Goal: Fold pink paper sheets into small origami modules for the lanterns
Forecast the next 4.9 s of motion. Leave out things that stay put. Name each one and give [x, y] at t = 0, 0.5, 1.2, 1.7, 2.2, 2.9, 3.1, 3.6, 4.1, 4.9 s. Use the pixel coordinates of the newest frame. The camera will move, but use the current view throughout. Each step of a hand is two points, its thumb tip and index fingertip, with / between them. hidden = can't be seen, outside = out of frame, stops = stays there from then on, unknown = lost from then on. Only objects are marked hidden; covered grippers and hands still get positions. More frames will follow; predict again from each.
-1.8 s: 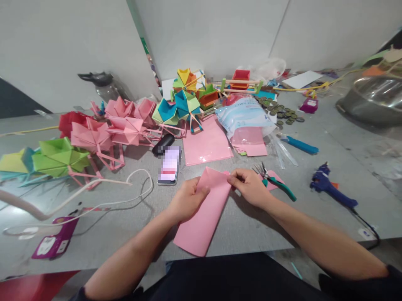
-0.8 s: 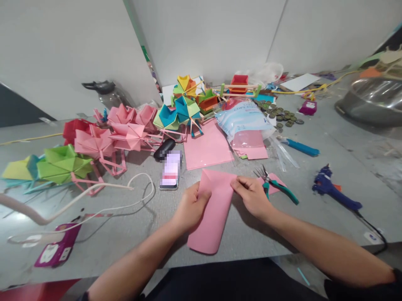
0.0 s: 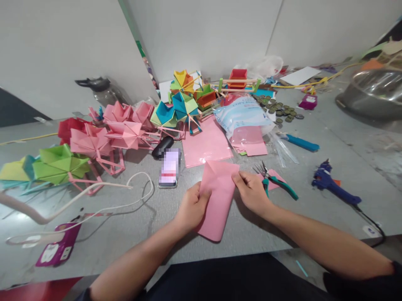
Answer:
folded pink paper sheet: [217, 200] [215, 197] [214, 192] [215, 188] [210, 181] [198, 174] [198, 172] [222, 194] [218, 203] [219, 200]
left hand: [211, 187]/[213, 192] [211, 185]/[211, 192] [210, 184]/[210, 187] [210, 185]/[211, 184] [203, 181]/[206, 180] [194, 175]/[194, 174] [193, 173]/[194, 171] [219, 190]/[219, 188] [214, 185]/[214, 186] [210, 182]/[212, 191]
right hand: [230, 173]/[241, 187] [226, 178]/[235, 192] [225, 181]/[235, 194] [225, 180]/[236, 194] [222, 184]/[232, 197] [218, 189]/[231, 200] [217, 192]/[232, 201] [229, 175]/[234, 188] [227, 180]/[235, 195] [232, 181]/[226, 197]

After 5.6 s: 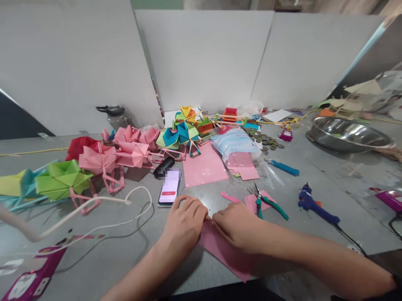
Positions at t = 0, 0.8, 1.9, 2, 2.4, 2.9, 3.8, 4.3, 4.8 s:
folded pink paper sheet: [225, 248] [211, 230] [210, 207] [210, 207] [211, 210] [214, 222] [212, 218] [212, 220] [209, 209]
left hand: [202, 210]/[204, 218] [187, 204]/[195, 206] [207, 197]/[205, 200] [206, 196]/[204, 202] [207, 197]/[204, 206] [201, 199]/[200, 201] [205, 199]/[206, 198] [198, 203]/[202, 201] [202, 201]/[190, 185]
right hand: [214, 225]/[220, 230] [248, 219]/[251, 225] [216, 195]/[221, 202] [216, 195]/[221, 203] [216, 196]/[222, 203] [220, 196]/[216, 197] [217, 199]/[217, 199] [221, 200]/[217, 198] [216, 203]/[216, 200]

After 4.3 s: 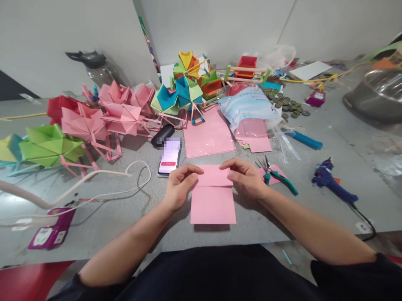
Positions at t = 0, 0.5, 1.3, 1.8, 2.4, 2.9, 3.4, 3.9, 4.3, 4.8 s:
folded pink paper sheet: [213, 194] [210, 182] [217, 196] [218, 189] [217, 205] [210, 198] [212, 200] [211, 207] [210, 209] [217, 201]
left hand: [198, 176]/[202, 175] [202, 175]/[189, 156] [209, 193]/[206, 192] [209, 188]/[213, 176] [209, 203]/[214, 195] [212, 199]/[215, 192] [218, 200]/[220, 194] [223, 204]/[216, 206] [223, 205]/[215, 208] [208, 191]/[215, 185]
right hand: [224, 174]/[220, 171] [218, 177]/[219, 173] [216, 182]/[213, 179] [224, 188]/[220, 178] [233, 195]/[220, 196] [220, 190]/[219, 184] [221, 196]/[218, 193] [221, 206]/[216, 200] [219, 204]/[218, 203] [223, 188]/[229, 194]

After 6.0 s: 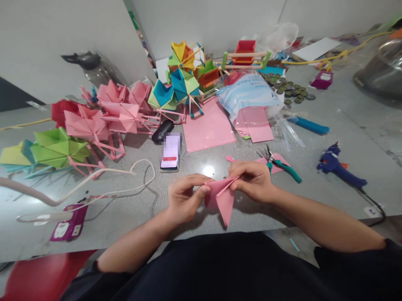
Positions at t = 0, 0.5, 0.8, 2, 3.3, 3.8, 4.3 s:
folded pink paper sheet: [221, 196] [215, 201] [212, 204] [212, 211] [213, 211] [219, 199] [218, 193]
left hand: [211, 186]/[214, 187] [209, 183]/[209, 186] [210, 186]/[208, 189] [222, 196]/[212, 200] [219, 196]/[215, 199] [216, 198]/[212, 183] [212, 186]/[213, 180]
right hand: [229, 189]/[228, 187] [222, 193]/[217, 191] [220, 194]/[216, 195] [218, 203]/[219, 207] [218, 198]/[217, 200] [227, 184]/[228, 191] [229, 183]/[230, 188]

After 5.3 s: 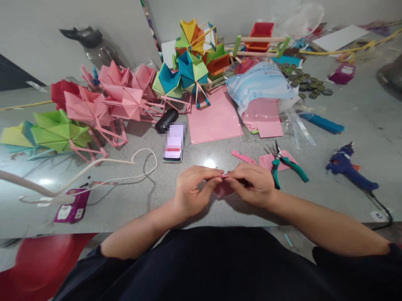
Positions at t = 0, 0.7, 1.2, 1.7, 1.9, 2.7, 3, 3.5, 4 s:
folded pink paper sheet: [223, 185] [205, 172] [218, 157] [227, 160] [227, 157] [220, 156] [215, 152] [216, 166] [220, 172]
left hand: [222, 178]/[225, 179] [197, 157]/[200, 160] [208, 155]/[205, 158] [226, 180]/[220, 187] [228, 176]/[220, 183] [224, 177]/[222, 182] [223, 171]/[219, 179] [214, 169]/[218, 163] [229, 184]/[218, 158]
right hand: [226, 180]/[222, 184] [221, 174]/[220, 180] [225, 158]/[229, 159] [232, 152]/[240, 158] [229, 152]/[233, 155] [235, 146]/[238, 159] [247, 137]/[242, 148] [226, 168]/[222, 174] [227, 166]/[241, 181]

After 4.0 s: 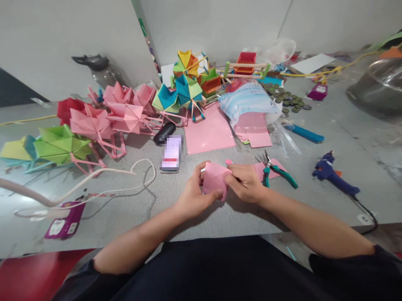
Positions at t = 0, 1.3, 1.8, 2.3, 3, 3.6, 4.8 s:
folded pink paper sheet: [215, 181] [211, 163] [212, 160] [214, 165] [210, 174] [198, 171] [211, 168]
left hand: [223, 191]/[213, 168] [201, 166]/[195, 160] [207, 171]/[202, 172] [212, 173]/[206, 180] [203, 167]/[191, 155] [202, 170]/[190, 155] [194, 170]/[202, 158]
right hand: [221, 175]/[235, 188] [213, 180]/[225, 186] [215, 177]/[226, 184] [209, 183]/[210, 190] [208, 190]/[213, 193] [225, 172]/[223, 171] [223, 169]/[224, 153]

